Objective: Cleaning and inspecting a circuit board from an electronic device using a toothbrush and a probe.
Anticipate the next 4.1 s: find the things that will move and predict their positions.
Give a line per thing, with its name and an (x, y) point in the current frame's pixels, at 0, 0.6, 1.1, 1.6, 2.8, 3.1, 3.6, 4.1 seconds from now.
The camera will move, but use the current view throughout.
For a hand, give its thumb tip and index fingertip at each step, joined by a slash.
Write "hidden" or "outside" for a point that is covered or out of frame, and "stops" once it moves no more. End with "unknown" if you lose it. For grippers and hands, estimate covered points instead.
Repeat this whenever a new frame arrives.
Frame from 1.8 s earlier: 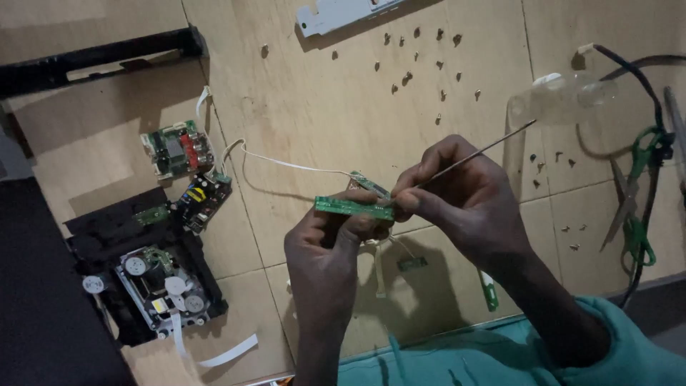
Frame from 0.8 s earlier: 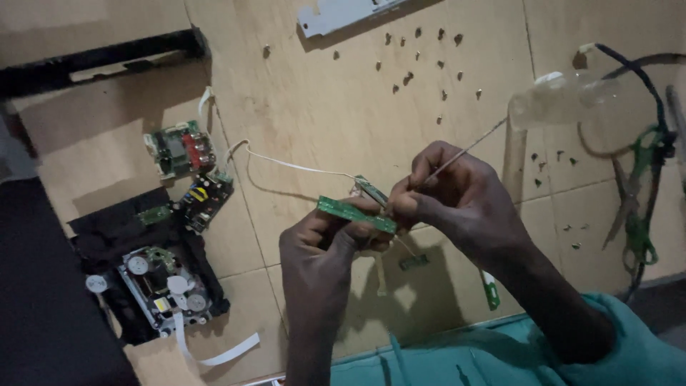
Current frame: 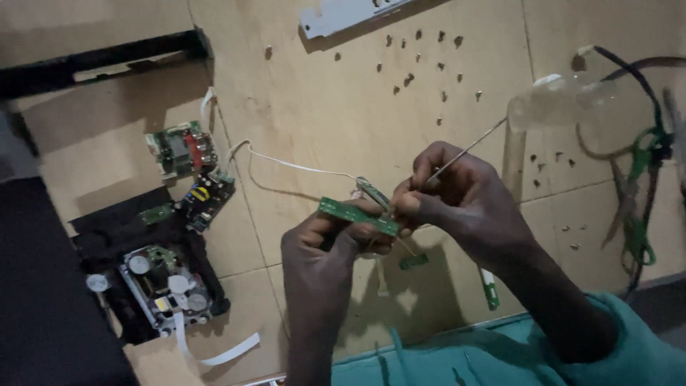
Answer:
thin metal probe: (452, 162) (453, 163) (447, 163) (448, 169) (475, 200) (483, 221) (484, 243) (481, 246)
left hand: (369, 221)/(379, 210) (369, 222)/(381, 212) (365, 218)/(376, 211) (366, 220)/(376, 214) (368, 227)/(376, 217) (365, 226)/(378, 218) (364, 224)/(374, 216) (372, 236)/(381, 219)
right hand: (403, 201)/(415, 190) (403, 208)/(415, 192) (399, 210)/(411, 195) (402, 214)/(412, 200) (402, 227)/(427, 215) (408, 234)/(433, 223) (404, 248)/(431, 239) (403, 251)/(432, 243)

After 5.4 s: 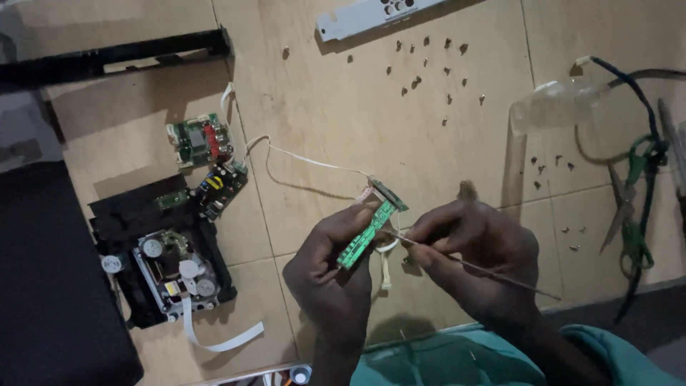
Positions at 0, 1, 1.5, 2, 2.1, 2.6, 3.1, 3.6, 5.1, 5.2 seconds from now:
narrow green circuit board with attached cables: (366, 235) (363, 238) (361, 239) (366, 246) (366, 244) (367, 246) (359, 244) (349, 249) (407, 286) (393, 278)
thin metal probe: (472, 266) (465, 260) (467, 264) (474, 261) (473, 267) (478, 269) (492, 244) (481, 184) (508, 204) (508, 204)
white toothbrush with green grip: (472, 214) (472, 214) (472, 214) (472, 214) (472, 214) (472, 214) (472, 214) (472, 214) (470, 303) (486, 297)
left hand: (379, 228)/(369, 214) (370, 233)/(367, 219) (373, 236)/(367, 221) (377, 240)/(376, 230) (371, 236)/(373, 229) (367, 238)/(370, 233) (367, 235)/(363, 228) (367, 248)/(359, 232) (424, 293)/(431, 283) (402, 290)/(415, 269)
right hand: (418, 250)/(441, 252) (412, 241)/(437, 248) (414, 232)/(433, 245) (415, 229)/(435, 243) (412, 232)/(421, 237) (409, 229)/(417, 232) (432, 208)/(438, 208) (483, 219)/(495, 206) (476, 295)/(450, 270) (492, 296)/(474, 276)

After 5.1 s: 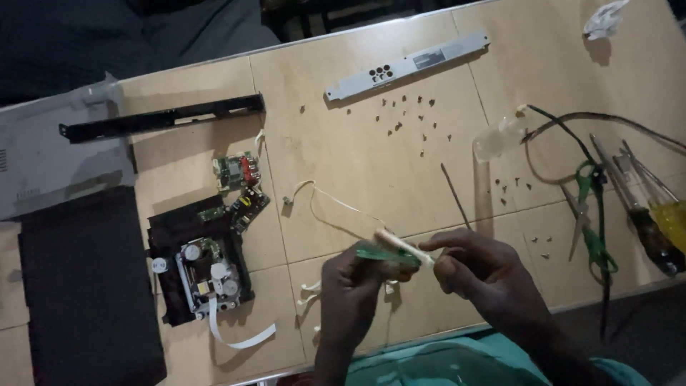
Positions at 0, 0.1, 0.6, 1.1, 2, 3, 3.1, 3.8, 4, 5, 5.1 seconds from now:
narrow green circuit board with attached cables: (386, 255) (377, 252) (373, 248) (363, 248) (345, 242) (366, 243) (367, 243) (378, 254) (363, 245) stops
white toothbrush with green grip: (431, 262) (441, 255) (450, 257) (454, 252) (464, 222) (402, 243) (420, 237) (414, 242) (438, 231) (400, 237) (400, 237)
left hand: (398, 258)/(404, 253) (383, 262)/(393, 245) (379, 263)/(388, 248) (375, 257)/(381, 241) (350, 258)/(355, 230) (366, 258)/(385, 235) (358, 263)/(380, 236) (379, 259)/(388, 237) (373, 255)/(376, 231) (360, 243)/(369, 233) (368, 245)/(369, 231)
right hand: (439, 262)/(421, 250) (450, 261)/(438, 251) (459, 269)/(455, 255) (459, 264)/(455, 254) (469, 234)/(467, 223) (410, 248)/(403, 238) (429, 238)/(420, 235) (426, 248)/(417, 236) (443, 240)/(438, 231) (414, 235)/(402, 234) (412, 239)/(400, 235)

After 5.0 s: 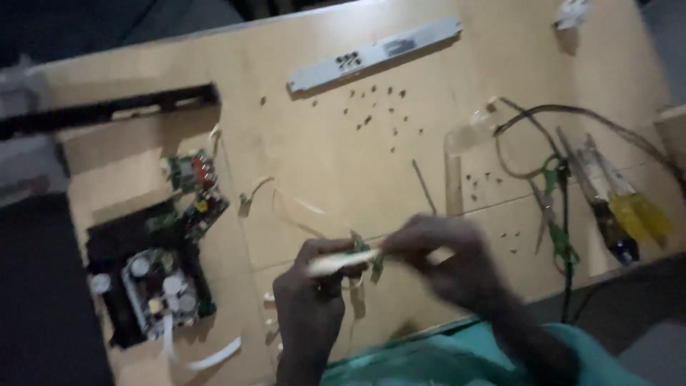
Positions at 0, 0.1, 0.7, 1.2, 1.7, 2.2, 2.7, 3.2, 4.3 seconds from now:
narrow green circuit board with attached cables: (341, 261) (339, 257) (326, 263) (316, 264) (326, 264) (305, 266) (368, 200) (368, 196) (375, 258)
white toothbrush with green grip: (381, 253) (379, 255) (394, 243) (391, 241) (386, 245) (420, 239) (454, 225) (450, 214) (445, 257)
left hand: (338, 256)/(349, 246) (347, 257)/(348, 242) (337, 269)/(335, 248) (322, 257)/(324, 250) (338, 255)/(339, 248) (308, 278)/(317, 252) (352, 231)/(361, 205) (353, 214)/(363, 186) (373, 244)/(376, 232)
right hand: (395, 247)/(383, 247) (393, 253)/(381, 250) (402, 244)/(393, 236) (401, 240)/(393, 237) (397, 246)/(388, 242) (430, 246)/(423, 232) (464, 232)/(456, 224) (450, 227)/(446, 205) (452, 265)/(423, 269)

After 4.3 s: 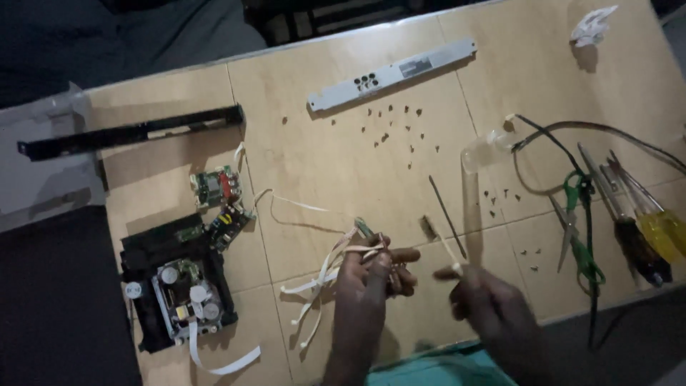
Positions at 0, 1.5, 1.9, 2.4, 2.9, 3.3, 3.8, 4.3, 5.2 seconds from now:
narrow green circuit board with attached cables: (388, 268) (378, 261) (373, 257) (376, 260) (376, 261) (375, 260) (373, 259) (358, 257) (368, 239)
white toothbrush with green grip: (458, 267) (406, 282) (401, 271) (406, 265) (406, 277) (427, 236) (401, 266) (453, 250) (421, 273)
left hand: (386, 255)/(389, 243) (377, 256)/(383, 234) (375, 253)/(388, 234) (380, 266)/(390, 238) (377, 257)/(395, 234) (374, 257)/(376, 233) (370, 256)/(374, 227) (358, 251)/(354, 221) (384, 266)/(363, 210)
right hand: (466, 275)/(436, 279) (418, 304)/(411, 293) (414, 286)/(403, 273) (414, 282)/(405, 272) (404, 281)/(399, 274) (428, 246)/(422, 240) (410, 281)/(405, 269) (453, 254)/(447, 254) (427, 279)/(409, 274)

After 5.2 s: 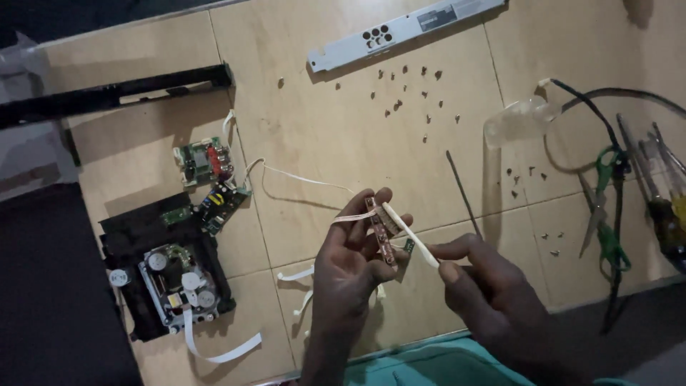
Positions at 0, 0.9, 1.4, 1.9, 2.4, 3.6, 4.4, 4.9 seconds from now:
narrow green circuit board with attached cables: (379, 229) (383, 237) (375, 243) (364, 241) (363, 263) (357, 280) (360, 266) (364, 258)
white toothbrush with green grip: (436, 265) (422, 261) (415, 270) (411, 272) (487, 266) (474, 259) (487, 253) (465, 308)
left hand: (400, 263)/(373, 194) (392, 251)/(376, 201) (381, 263)/(369, 206) (381, 258)/(361, 203) (377, 305)/(355, 219) (353, 284)/(367, 230) (379, 313)/(352, 229) (373, 264)/(358, 235)
right hand: (444, 272)/(423, 265) (428, 276)/(419, 271) (412, 260)/(403, 256) (426, 284)/(437, 303) (499, 286)/(483, 283) (484, 278)/(471, 261) (495, 263)/(480, 250) (480, 327)/(460, 309)

